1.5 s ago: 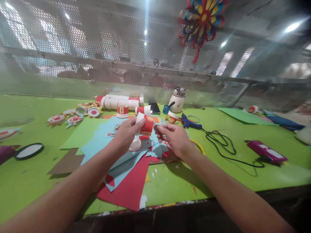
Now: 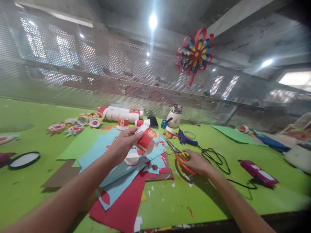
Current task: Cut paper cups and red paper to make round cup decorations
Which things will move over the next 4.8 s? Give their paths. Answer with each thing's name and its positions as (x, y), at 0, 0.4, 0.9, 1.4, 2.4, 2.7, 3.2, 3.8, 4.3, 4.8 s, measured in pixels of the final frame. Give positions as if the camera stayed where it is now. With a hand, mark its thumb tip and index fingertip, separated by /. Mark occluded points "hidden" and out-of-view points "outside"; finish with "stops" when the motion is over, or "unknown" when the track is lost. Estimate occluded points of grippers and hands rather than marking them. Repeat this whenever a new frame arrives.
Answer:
red and white cut paper cup: (146, 138) (141, 133) (140, 132) (142, 138) stops
scissors with red and yellow handles: (181, 157) (189, 149) (175, 156) (172, 158) (170, 160) stops
left hand: (145, 132)/(149, 132) (140, 128)/(144, 127) (138, 127)/(143, 125) (142, 132)/(147, 130) (143, 132)/(147, 133) stops
right hand: (183, 162)/(182, 152) (189, 160)/(182, 146) (176, 167)/(171, 165) (174, 170)/(166, 163) (173, 170)/(164, 161) (173, 170)/(163, 162) (174, 169)/(166, 166) (175, 168)/(165, 165) (173, 167)/(165, 164) (172, 166)/(163, 162)

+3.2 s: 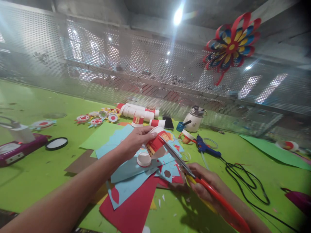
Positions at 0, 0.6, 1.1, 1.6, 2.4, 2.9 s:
right hand: (193, 183)/(182, 176) (195, 184)/(181, 175) (193, 182)/(181, 173) (191, 180)/(178, 171) (190, 179)/(177, 172) (189, 177)/(179, 173)

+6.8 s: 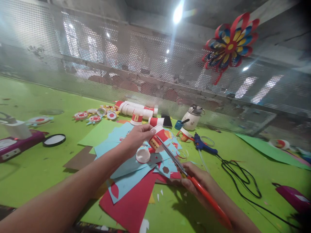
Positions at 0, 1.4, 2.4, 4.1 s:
red and white cut paper cup: (158, 138) (160, 154) (156, 174) (158, 176)
scissors with red and yellow handles: (189, 177) (213, 170) (211, 177) (212, 178)
left hand: (158, 131)/(157, 136) (159, 141)/(164, 140) (161, 153)/(164, 151) (160, 152)/(163, 153)
right hand: (181, 179)/(179, 176) (213, 179)/(208, 164) (214, 181)/(205, 167) (217, 180)/(206, 168)

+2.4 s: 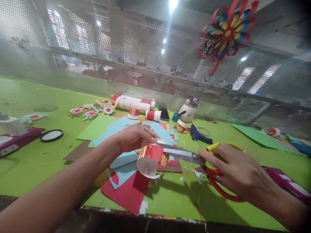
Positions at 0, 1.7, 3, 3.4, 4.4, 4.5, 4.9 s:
red and white cut paper cup: (151, 160) (153, 161) (155, 149) (155, 134) (120, 104) (117, 106) (112, 115)
scissors with red and yellow handles: (203, 161) (204, 162) (195, 156) (196, 145) (183, 165) stops
left hand: (156, 142)/(159, 140) (155, 142)/(159, 142) (155, 138)/(157, 137) (152, 128)/(152, 127) (119, 107)/(122, 107) (117, 111)/(120, 111) (118, 117)/(120, 118)
right hand: (207, 165)/(198, 153) (208, 164)/(199, 154) (199, 157)/(192, 150) (198, 148)/(190, 141) (144, 140)/(150, 139) (145, 137)/(149, 137) (158, 129)/(161, 133)

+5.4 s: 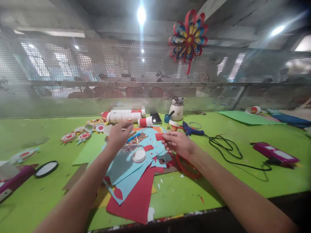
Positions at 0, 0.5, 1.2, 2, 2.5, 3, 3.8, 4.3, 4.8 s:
small brown paper hexagon: (162, 161) (162, 161) (162, 161) (161, 162) (161, 154) (161, 145) hidden hidden (159, 145)
small red paper cup piece: (159, 137) (158, 136) (157, 142) (148, 138) (149, 138) (151, 145) (153, 148) (155, 142) (158, 143)
left hand: (132, 126)/(133, 126) (156, 138)/(157, 140) (159, 145)/(155, 145) (151, 139)/(146, 137) (151, 139)/(148, 137) (152, 146)/(150, 145) (156, 145)/(155, 146) (157, 144)/(154, 142) (162, 145)/(158, 143)
right hand: (162, 136)/(164, 138) (161, 137)/(160, 140) (160, 141)/(163, 148) (162, 163)/(166, 164) (163, 164)/(166, 167) (164, 146)/(164, 151) (157, 151)/(154, 149) (161, 142)/(159, 141) (160, 142)/(162, 146)

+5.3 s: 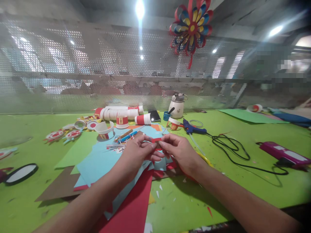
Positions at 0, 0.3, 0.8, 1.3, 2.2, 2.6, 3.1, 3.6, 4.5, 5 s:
left hand: (161, 144)/(154, 142) (160, 144)/(156, 142) (159, 146)/(157, 143) (164, 147)/(157, 146) (163, 148)/(157, 147) (162, 148)/(159, 146) (164, 146)/(157, 148) (163, 147)/(157, 147) (163, 146)/(159, 148) (160, 142)/(156, 144)

